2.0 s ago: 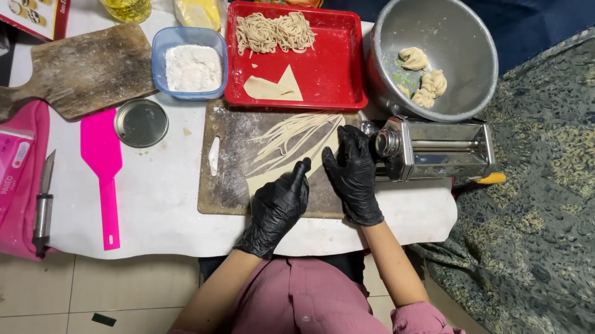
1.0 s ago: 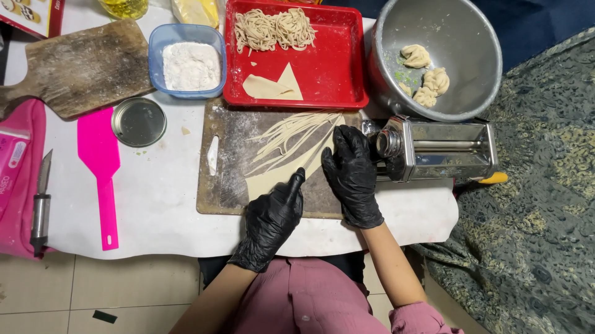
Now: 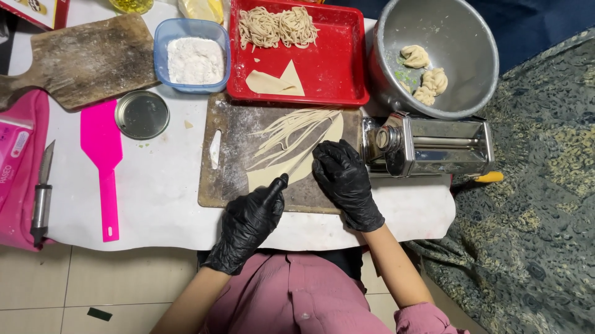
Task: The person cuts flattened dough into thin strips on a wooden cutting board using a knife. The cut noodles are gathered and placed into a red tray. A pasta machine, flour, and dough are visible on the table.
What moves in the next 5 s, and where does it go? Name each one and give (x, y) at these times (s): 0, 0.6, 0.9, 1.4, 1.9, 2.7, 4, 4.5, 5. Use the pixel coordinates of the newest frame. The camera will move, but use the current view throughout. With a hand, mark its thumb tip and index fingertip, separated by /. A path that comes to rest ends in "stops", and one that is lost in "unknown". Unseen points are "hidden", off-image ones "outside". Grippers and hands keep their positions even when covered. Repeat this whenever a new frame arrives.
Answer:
long kitchen knife: (287, 173) (269, 181) (261, 183) (243, 187) (225, 196) (198, 211) (267, 112) (237, 107) (260, 114)
bunch of cut dough strips: (291, 132) (291, 132) (291, 132) (291, 132) (291, 132) (291, 132) (268, 135) (266, 130) (266, 130)
left hand: (288, 193)/(277, 198) (258, 201)/(253, 195) (249, 204)/(248, 190) (224, 208)/(230, 184) (205, 213)/(212, 191) (179, 230)/(183, 214) (266, 146)/(249, 134) (255, 137)/(246, 137) (264, 148)/(250, 147)
right hand: (315, 162)/(314, 154) (299, 174)/(303, 166) (291, 184)/(292, 174) (283, 191)/(284, 180) (278, 196)/(278, 184) (289, 182)/(289, 167) (282, 129)/(279, 117) (277, 186)/(278, 145) (294, 168)/(305, 136)

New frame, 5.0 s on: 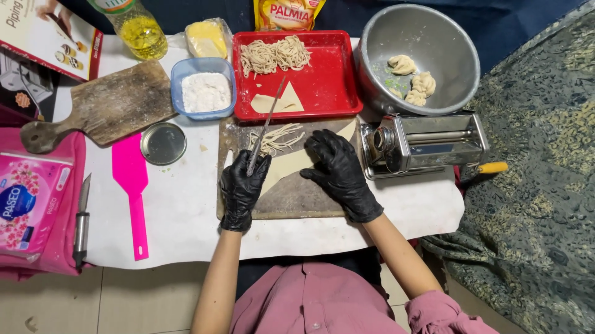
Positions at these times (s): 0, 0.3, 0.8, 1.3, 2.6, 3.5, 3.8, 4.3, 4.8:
long kitchen knife: (265, 128) (310, 145) (326, 138) (329, 139) (336, 134) (327, 140) (318, 143) (303, 153) (289, 160)
flat dough sheet: (294, 163) (314, 156) (305, 153) stops
left hand: (271, 157)/(259, 158) (292, 159)/(285, 151) (315, 154)/(301, 156) (314, 159)/(309, 152) (316, 156)/(321, 147) (304, 161)/(315, 150) (300, 165)/(302, 156) (284, 176)/(288, 169) (261, 182)/(275, 166)
right hand: (300, 173)/(307, 142) (318, 163)/(334, 138) (328, 151)/(346, 134) (334, 150)/(347, 135) (337, 152)/(345, 133) (337, 152)/(342, 136) (333, 155)/(333, 139) (317, 164)/(315, 153) (302, 175)/(299, 164)

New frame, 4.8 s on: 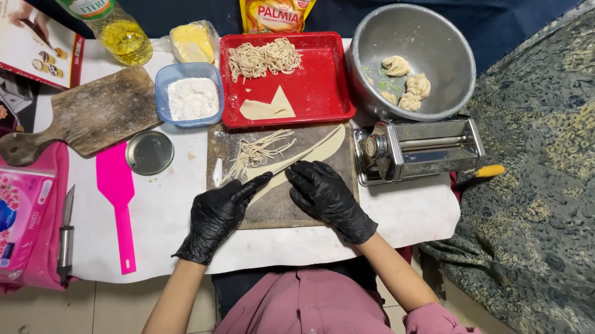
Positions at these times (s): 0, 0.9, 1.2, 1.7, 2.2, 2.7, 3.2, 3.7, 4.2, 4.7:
long kitchen knife: (277, 172) (238, 188) (218, 199) (209, 207) (310, 157) (323, 150) (317, 153) (310, 157) (297, 164) (286, 174)
left hand: (248, 196)/(262, 179) (214, 210)/(223, 197) (193, 223)/(192, 203) (184, 234)/(194, 212) (296, 184)/(288, 187) (310, 176)/(304, 174) (298, 182)/(308, 167) (290, 185)/(303, 165) (278, 192)/(288, 175) (272, 198)/(266, 193)
right hand: (291, 187)/(288, 176) (277, 197)/(275, 185) (278, 197)/(274, 184) (298, 181)/(297, 165) (321, 164)/(332, 142) (320, 162)/(336, 139) (319, 162)/(335, 138) (318, 165)/(322, 150) (320, 165)/(322, 151) (310, 171)/(308, 161)

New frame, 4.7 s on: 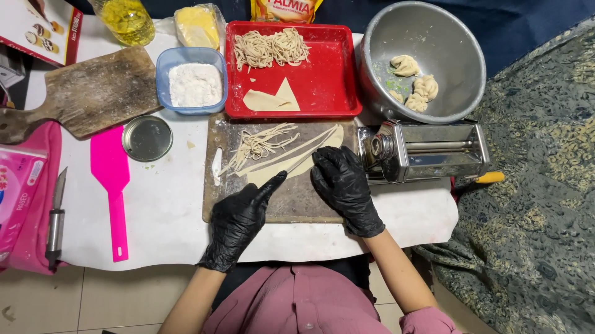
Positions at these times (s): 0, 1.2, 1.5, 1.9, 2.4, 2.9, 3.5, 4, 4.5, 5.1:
long kitchen knife: (290, 170) (260, 177) (253, 182) (248, 183) (228, 196) (203, 215) (224, 189) (237, 187) (232, 134) (256, 115)
bunch of cut dough strips: (258, 145) (258, 145) (258, 145) (258, 145) (258, 145) (258, 145) (261, 144) (256, 144) (246, 147) (254, 147)
left hand: (274, 193)/(268, 188) (233, 200)/(247, 187) (227, 205)/(237, 189) (218, 210)/(229, 194) (202, 224)/(207, 207) (175, 240)/(190, 218) (212, 211)/(208, 195) (229, 203)/(225, 192) (238, 174)/(223, 164) (243, 154)/(241, 141)
right hand: (314, 167)/(312, 157) (291, 187)/(290, 172) (277, 197)/(277, 179) (267, 206)/(264, 185) (268, 206)/(265, 186) (272, 198)/(272, 178) (292, 170)/(300, 151) (268, 169)/(270, 153) (251, 166)/(255, 130) (255, 164)/(250, 131)

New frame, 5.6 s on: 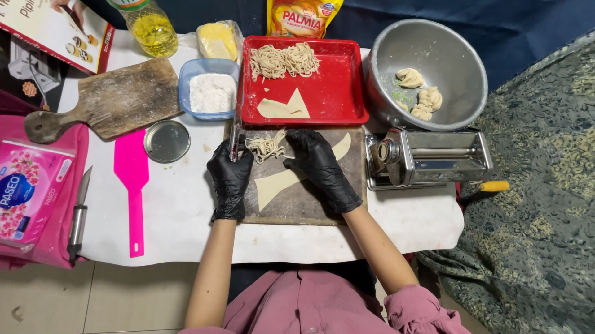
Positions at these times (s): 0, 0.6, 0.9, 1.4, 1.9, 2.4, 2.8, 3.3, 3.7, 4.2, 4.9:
long kitchen knife: (237, 117) (249, 113) (279, 139) (294, 146) (299, 153) (314, 154) (331, 149) (339, 145) (336, 144) (324, 151) (309, 158)
flat dough sheet: (290, 175) (290, 175) (308, 169) (317, 155) (317, 156) (302, 167) stops
left hand: (244, 146)/(239, 140) (259, 144)/(248, 137) (269, 161)/(262, 159) (284, 175)/(275, 167) (292, 181)/(283, 170) (303, 173)/(299, 161) (318, 177)/(321, 162) (324, 172)/(313, 166) (319, 172)/(312, 175) (307, 175)/(303, 177) (292, 185)/(293, 183)
right hand: (283, 163)/(286, 132) (267, 167)/(266, 131) (323, 173)/(330, 146) (332, 156)/(345, 138) (339, 150)/(349, 136) (340, 161)/(349, 141) (341, 160)/(350, 137) (339, 160)/(349, 137) (338, 159)/(348, 136) (330, 167)/(331, 147) (331, 166)/(330, 145)

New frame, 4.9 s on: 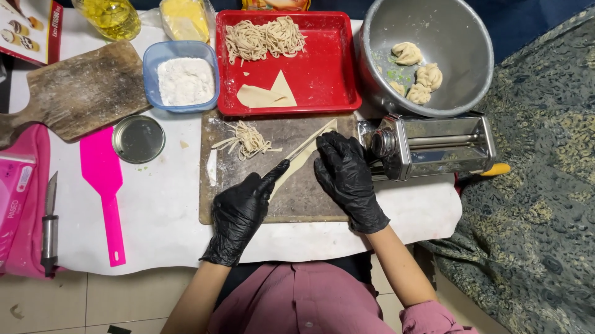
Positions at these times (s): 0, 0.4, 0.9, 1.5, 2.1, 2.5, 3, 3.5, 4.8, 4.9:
long kitchen knife: (292, 159) (291, 163) (279, 176) (264, 188) (250, 197) (243, 201) (229, 210) (215, 225) (315, 151) (317, 152)
left hand: (275, 189)/(276, 187) (274, 199)/(276, 192) (263, 215)/(265, 204) (245, 231)/(246, 214) (229, 241)/(234, 222) (216, 244)/(225, 220) (206, 241)/(213, 223) (191, 255)/(202, 234) (304, 187)/(299, 179) (309, 186)/(301, 181)
right hand: (318, 163)/(316, 139) (306, 174)/(304, 156) (305, 177)/(301, 156) (290, 190)/(287, 173) (277, 205)/(273, 185) (274, 211)/(266, 195) (275, 213)/(265, 193) (283, 197)/(279, 181) (324, 145)/(332, 132) (324, 145)/(332, 132)

